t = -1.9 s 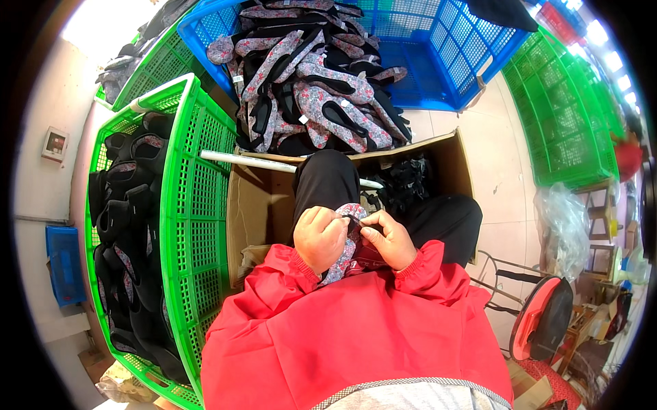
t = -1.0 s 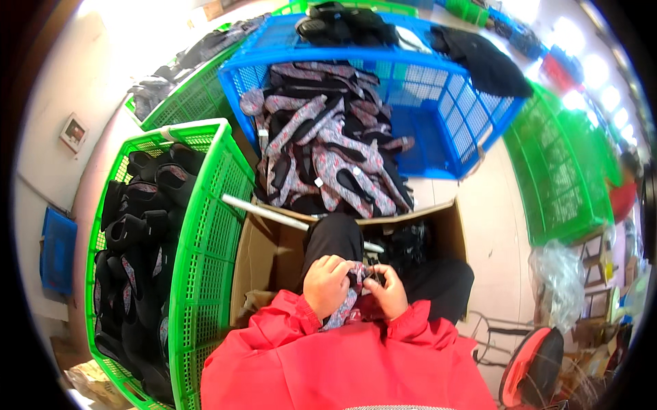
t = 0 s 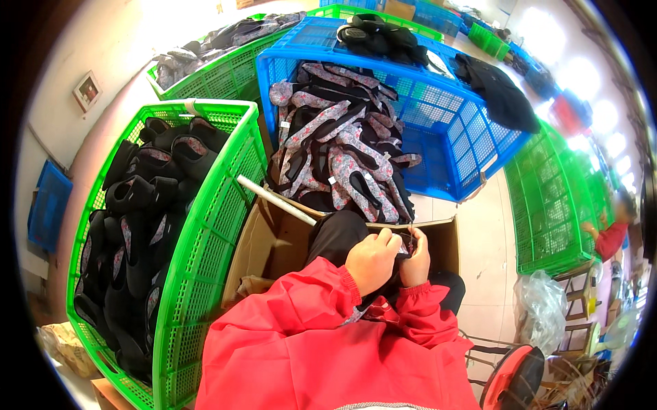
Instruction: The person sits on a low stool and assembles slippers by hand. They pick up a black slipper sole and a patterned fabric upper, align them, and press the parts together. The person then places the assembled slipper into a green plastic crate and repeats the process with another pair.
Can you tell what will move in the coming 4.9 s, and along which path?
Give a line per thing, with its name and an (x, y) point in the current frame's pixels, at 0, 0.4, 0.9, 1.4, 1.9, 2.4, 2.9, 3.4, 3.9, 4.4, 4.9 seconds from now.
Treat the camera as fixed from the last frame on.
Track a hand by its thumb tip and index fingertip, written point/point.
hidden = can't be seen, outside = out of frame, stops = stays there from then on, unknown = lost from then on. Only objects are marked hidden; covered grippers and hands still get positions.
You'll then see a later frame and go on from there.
black slipper with floral lining: (384, 281) (376, 284) (354, 294) (351, 297) (368, 289) (342, 292) (340, 287) (338, 279) stops
small thread snips: (409, 242) (406, 244) (382, 261) (380, 267) (377, 271) (374, 273) (374, 283) (370, 286) stops
left hand: (389, 255)/(395, 243) (381, 254)/(389, 236) (352, 281)/(364, 269) (354, 279)/(372, 283) (364, 273)/(378, 265) (353, 262)/(345, 274) (357, 259)/(346, 269) (328, 254)/(325, 242) (327, 264)/(320, 261) (319, 270)/(314, 267) (315, 269)/(311, 266)
right hand: (398, 244)/(411, 228) (399, 258)/(406, 233) (382, 281)/(377, 251) (368, 278)/(365, 264) (366, 271)/(364, 263) (361, 283)/(360, 275) (354, 292)/(364, 285) (353, 291)/(361, 286) (351, 294)/(360, 287) (357, 295)/(368, 295) (356, 292)/(363, 295)

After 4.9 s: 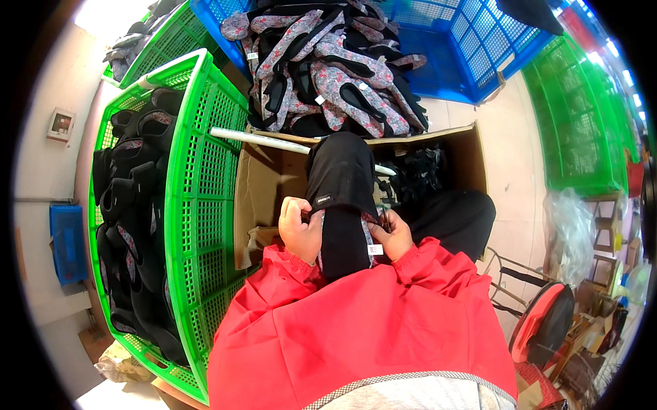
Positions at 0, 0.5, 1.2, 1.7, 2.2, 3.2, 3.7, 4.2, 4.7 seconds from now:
black slipper with floral lining: (343, 219) (320, 206) (334, 208) (331, 208) (334, 209) (330, 208) (330, 209) (330, 208) (338, 214)
left hand: (316, 212)/(309, 212) (281, 191)/(278, 197) (331, 218)/(331, 213) (370, 213)/(371, 207) (364, 206)/(362, 204) (363, 209)/(364, 207) (363, 209)/(365, 206) (365, 208)/(365, 206) (398, 170)/(404, 166)
right hand: (370, 226)/(380, 229) (380, 224)/(373, 219) (377, 238)/(376, 217) (372, 244)/(374, 222) (396, 219)/(392, 211) (380, 222)/(384, 218) (378, 220)/(384, 218) (378, 224)/(382, 218) (381, 228)/(380, 212)

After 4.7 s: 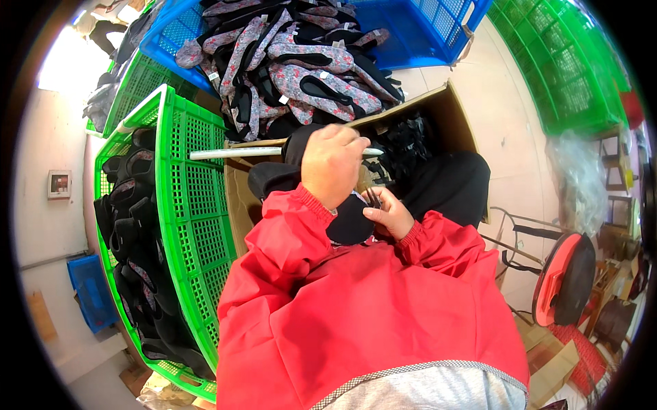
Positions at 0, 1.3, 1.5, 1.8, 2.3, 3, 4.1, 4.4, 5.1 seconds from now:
small thread snips: (372, 200) (385, 200) (385, 198) (393, 186) (396, 183) (364, 191) (361, 211) (360, 212) (388, 200)
left hand: (361, 149)/(365, 143) (338, 222)/(344, 197) (341, 221)/(345, 195) (353, 220)/(352, 195) (357, 205)/(357, 201) (342, 193)/(340, 193) (350, 197)/(347, 194) (348, 195)/(346, 194) (368, 162)/(366, 154)
right hand: (366, 210)/(363, 194) (371, 208)/(367, 203) (368, 201)/(369, 201) (375, 192)/(373, 193) (379, 192)/(376, 195) (371, 201)/(357, 184) (370, 220)/(358, 212) (370, 220)/(358, 212) (379, 218)/(375, 198)

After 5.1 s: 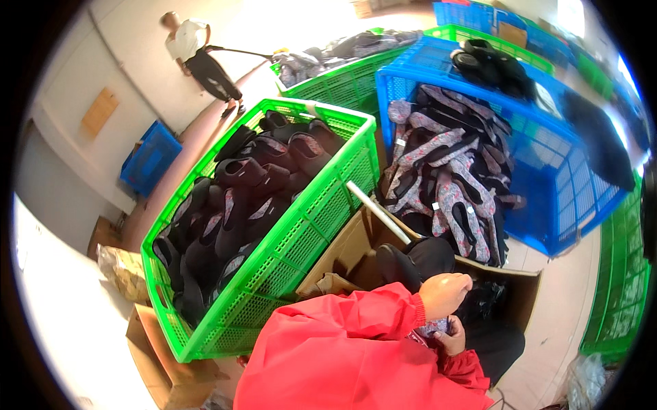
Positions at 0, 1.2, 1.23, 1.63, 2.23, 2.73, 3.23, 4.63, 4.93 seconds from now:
black slipper with floral lining: (413, 287) (430, 289) (430, 289) (429, 287) (429, 287) (432, 286) (433, 286) (430, 295) (432, 296)
small thread snips: (450, 326) (469, 313) (468, 313) (469, 312) (468, 312) (469, 311) (470, 311) (464, 319) (471, 325)
left hand: (465, 291)/(468, 286) (463, 347)/(470, 338) (462, 350)/(470, 342) (457, 365)/(463, 359) (456, 364)/(463, 356) (458, 362)/(464, 356) (458, 361)/(463, 355) (430, 323)/(432, 308) (436, 327)/(438, 313)
right hand: (435, 333)/(442, 319) (479, 312)/(470, 304) (480, 311)/(471, 304) (480, 309)/(467, 304) (481, 309)/(469, 302) (479, 309)/(472, 304) (480, 310)/(475, 304) (453, 324)/(456, 314) (462, 325)/(457, 313)

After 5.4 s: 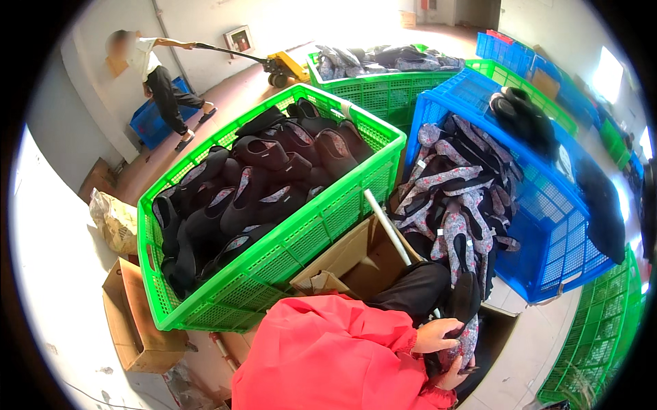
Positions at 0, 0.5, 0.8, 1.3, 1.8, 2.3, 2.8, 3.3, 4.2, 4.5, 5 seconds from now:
black slipper with floral lining: (460, 324) (445, 341) (426, 336) (417, 314) (420, 306) (423, 298) (424, 298) (423, 301) (428, 295) (429, 296) (432, 300)
small thread snips: (467, 371) hidden hidden hidden (425, 311) (445, 289) (447, 291) (447, 296) (440, 307) (438, 307) (461, 325)
left hand: (455, 343)/(462, 329) (447, 340)/(439, 338) (427, 327)/(423, 333) (407, 306)/(402, 304) (417, 290)/(413, 289) (425, 277)/(428, 271) (411, 298)/(410, 294) (412, 305)/(409, 299) (416, 280)/(421, 278) (420, 291)/(431, 279) (419, 302)/(428, 292)
right hand: (461, 359)/(470, 349) (442, 358)/(454, 352) (418, 353)/(432, 343) (405, 326)/(409, 319) (417, 306)/(418, 306) (432, 284)/(426, 289) (435, 286)/(428, 289) (434, 291)/(432, 291) (429, 301)/(432, 298) (422, 300)/(430, 298) (454, 318)/(453, 312)

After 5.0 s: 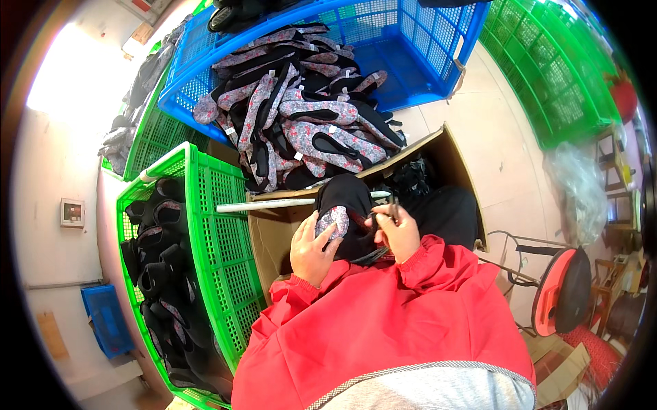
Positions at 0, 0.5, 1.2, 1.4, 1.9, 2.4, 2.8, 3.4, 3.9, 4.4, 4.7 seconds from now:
black slipper with floral lining: (345, 225) (344, 223) (344, 213) (340, 210) (337, 206) (339, 217) (335, 221) (348, 236) (342, 237) (364, 218) (366, 221)
small thread snips: (394, 211) (369, 218) (367, 222) (363, 223) (358, 220) (357, 227) (380, 220) (386, 230) (379, 239) (425, 214) (423, 215)
left hand: (338, 239)/(333, 226) (342, 234)/(337, 222) (333, 208)/(329, 200) (325, 193)/(320, 193) (319, 190)/(316, 183) (313, 210)/(314, 204) (303, 207)/(291, 191) (315, 215)/(315, 185) (303, 202)/(300, 192) (320, 205)/(317, 185) (325, 207)/(317, 189)
right hand: (380, 215)/(375, 210) (367, 228)/(366, 214) (367, 232)/(364, 218) (365, 233)/(362, 219) (356, 228)/(355, 215) (355, 235)/(352, 225) (379, 234)/(371, 223) (389, 250)/(376, 239) (381, 250)/(375, 237) (408, 218)/(404, 217) (407, 217)/(402, 219)

